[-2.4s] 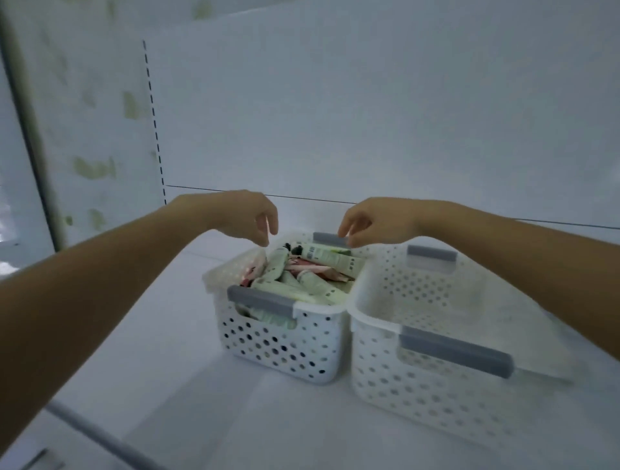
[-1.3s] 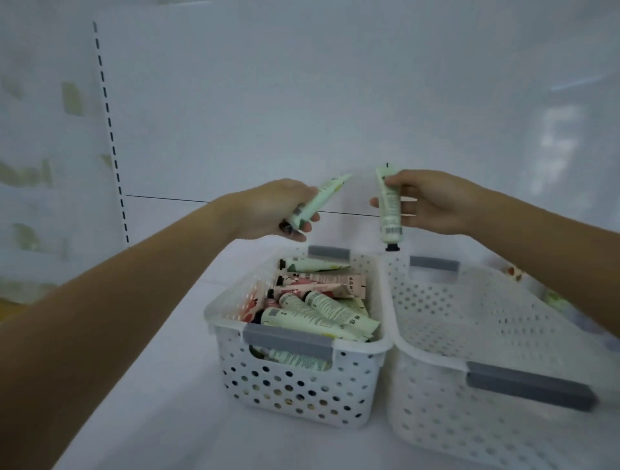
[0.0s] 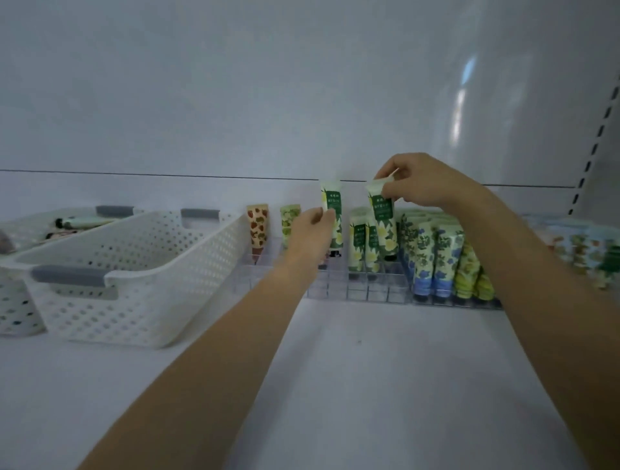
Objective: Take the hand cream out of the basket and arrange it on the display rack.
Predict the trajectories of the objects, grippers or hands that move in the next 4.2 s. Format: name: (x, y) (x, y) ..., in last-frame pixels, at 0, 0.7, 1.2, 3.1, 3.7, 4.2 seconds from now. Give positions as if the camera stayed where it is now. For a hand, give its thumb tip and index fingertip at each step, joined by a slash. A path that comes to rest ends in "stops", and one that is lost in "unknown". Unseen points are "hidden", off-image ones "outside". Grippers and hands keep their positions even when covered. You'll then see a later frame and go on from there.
pale green tube with dark green label: (332, 217) (332, 235) (356, 245) hidden hidden (358, 251)
pale green tube with dark green label: (384, 218) (393, 231) (392, 244) hidden hidden (391, 256)
pale green tube with dark green label: hidden hidden hidden (17, 182) (82, 138) (215, 150)
pale green tube with dark green label: hidden hidden hidden (45, 203) (140, 139) (274, 174)
left hand: (332, 211)/(335, 221) (329, 230)/(333, 228) (355, 241)/(351, 241) outside/(25, 198) (90, 141)/(94, 146) (225, 156)/(226, 159)
right hand: (380, 190)/(375, 184) (399, 209)/(394, 202) (396, 218)/(390, 220) (57, 197)/(65, 193) (146, 107)/(144, 123) (264, 138)/(258, 162)

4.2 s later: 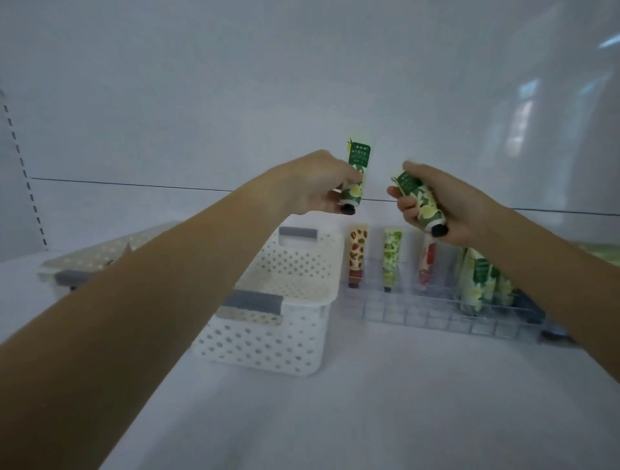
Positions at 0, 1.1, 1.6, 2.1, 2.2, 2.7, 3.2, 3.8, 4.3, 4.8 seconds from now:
pale green tube with dark green label: (356, 174) (445, 268) (484, 268) (539, 269) (537, 275) (529, 287) stops
pale green tube with dark green label: (420, 202) (504, 282) stops
pale green tube with dark green label: (193, 237) (193, 237) (193, 237) (193, 237) (193, 237) (193, 237) (193, 237) (193, 237) (198, 236) (191, 203)
pink tube with red label: hidden hidden hidden hidden hidden hidden hidden (181, 252) (175, 256) (191, 222)
left hand: (359, 180)/(361, 184) (454, 269)/(460, 272) (485, 280)/(496, 278) (457, 321)/(444, 290) (457, 322)/(444, 289) (462, 309)/(446, 283) (420, 186)/(409, 173) (163, 219)/(172, 212) (199, 240)/(208, 234) (191, 206)/(201, 211)
right hand: (400, 163)/(388, 187) (499, 256)/(497, 234) (489, 225)/(476, 213) (538, 230)/(522, 227) (532, 234)/(524, 233) (530, 240)/(519, 236) (469, 195)/(454, 193) (206, 217)/(204, 214) (190, 262)/(192, 252) (208, 202)/(204, 210)

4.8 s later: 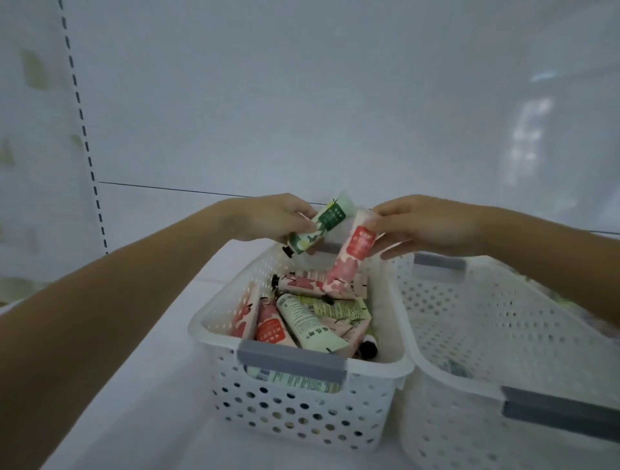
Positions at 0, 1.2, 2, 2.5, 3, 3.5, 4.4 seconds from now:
pale green tube with dark green label: (321, 224) outside outside outside outside stops
pink tube with red label: (351, 255) outside outside stops
pale green tube with dark green label: (310, 324) hidden hidden hidden hidden hidden (316, 307)
left hand: (317, 226)/(323, 232) outside outside outside outside (431, 211)/(422, 198) (279, 303)/(272, 290)
right hand: (361, 227)/(351, 236) outside outside outside outside (533, 232)/(519, 225) (309, 317)/(293, 280)

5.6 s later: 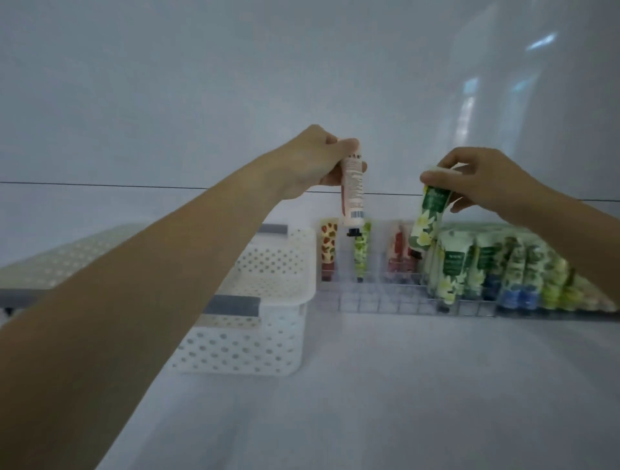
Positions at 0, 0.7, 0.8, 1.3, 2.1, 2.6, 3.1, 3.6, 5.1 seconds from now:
pink tube with red label: (353, 191) (407, 252) (410, 250) (399, 250) (407, 257) stops
pale green tube with dark green label: (430, 213) (477, 268) (475, 274) stops
pink tube with red label: hidden hidden hidden hidden hidden hidden (136, 256) (141, 256) (328, 190)
pink tube with red label: hidden hidden hidden hidden hidden hidden hidden (175, 249) (400, 192)
left hand: (353, 141)/(356, 162) (400, 226)/(411, 219) (397, 230)/(411, 217) (391, 230)/(382, 228) (388, 280)/(370, 266) (377, 182)/(359, 172) (125, 207)/(131, 210) (145, 253)/(150, 250) (341, 193)/(343, 164)
right hand: (419, 176)/(431, 182) (456, 243)/(470, 240) (454, 250)/(467, 250) (394, 217)/(388, 215) (407, 231)/(401, 229) (395, 190)/(383, 184) (194, 228)/(190, 226) (176, 244)/(175, 237) (393, 163)/(380, 162)

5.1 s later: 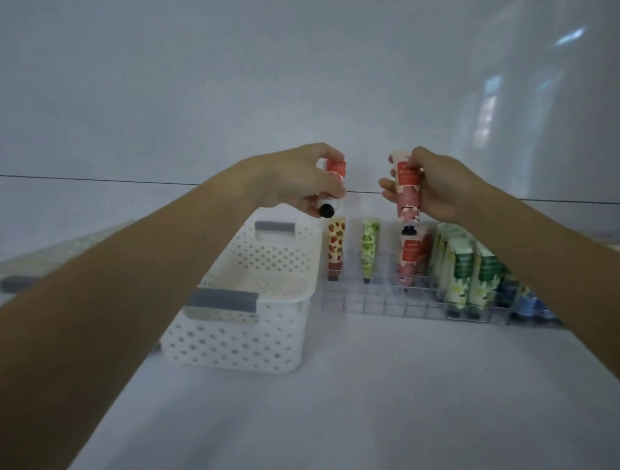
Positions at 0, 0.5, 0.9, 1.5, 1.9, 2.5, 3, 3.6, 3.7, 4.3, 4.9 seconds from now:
pink tube with red label: (331, 187) (406, 243) (379, 250) (416, 257) (419, 248) (417, 265) stops
pink tube with red label: (407, 191) (439, 223) (437, 250) (436, 261) stops
lime green leaf-patterned tube: hidden hidden hidden hidden hidden hidden hidden (171, 248) (171, 248) (184, 252) (135, 183)
left hand: (345, 191)/(349, 162) (411, 232)/(403, 214) (391, 254)/(382, 235) (420, 259)/(424, 254) (384, 280)/(377, 270) (387, 279)/(380, 267) (313, 164)/(320, 155) (139, 221)/(148, 222) (153, 229)/(166, 228) (179, 252)/(184, 243) (137, 191)/(149, 195)
right hand: (401, 162)/(388, 160) (427, 191)/(435, 188) (431, 219)/(425, 218) (410, 216)/(398, 210) (414, 210)/(411, 210) (415, 235)/(411, 233) (374, 200)/(366, 204) (173, 238)/(173, 239) (171, 247)/(168, 247) (192, 250)/(192, 247) (180, 267)/(180, 258)

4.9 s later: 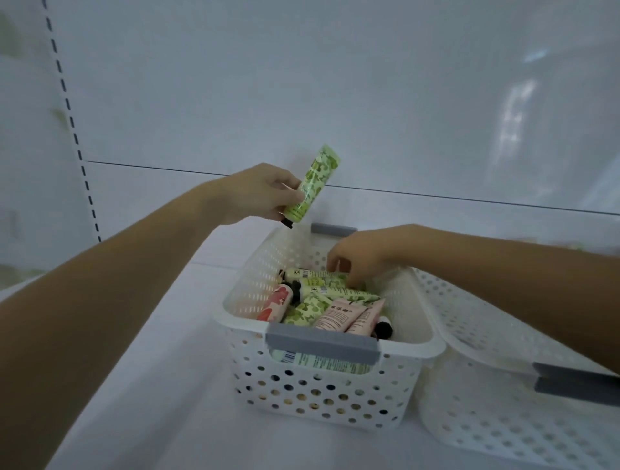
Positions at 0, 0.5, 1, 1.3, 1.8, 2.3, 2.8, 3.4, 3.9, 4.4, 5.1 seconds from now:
lime green leaf-patterned tube: (311, 186) (308, 158) (461, 124) outside outside (585, 275) (582, 274) (608, 275) (590, 297) (590, 297) hidden
lime green leaf-patterned tube: (322, 281) (339, 275) (518, 186) outside outside outside (609, 284) outside outside hidden hidden
left hand: (305, 195)/(309, 199) (301, 171)/(305, 173) (431, 142)/(449, 146) outside outside (581, 278)/(577, 274) (572, 279)/(591, 277) (581, 315)/(534, 291) outside/(598, 235) (365, 211)/(355, 207) (322, 266)/(328, 271)
right hand: (341, 286)/(326, 272) (340, 263)/(341, 260) (508, 141)/(516, 140) outside outside outside (606, 234)/(593, 236) (615, 240)/(596, 228) (599, 252)/(581, 240) (486, 217)/(472, 210) (351, 290)/(336, 279)

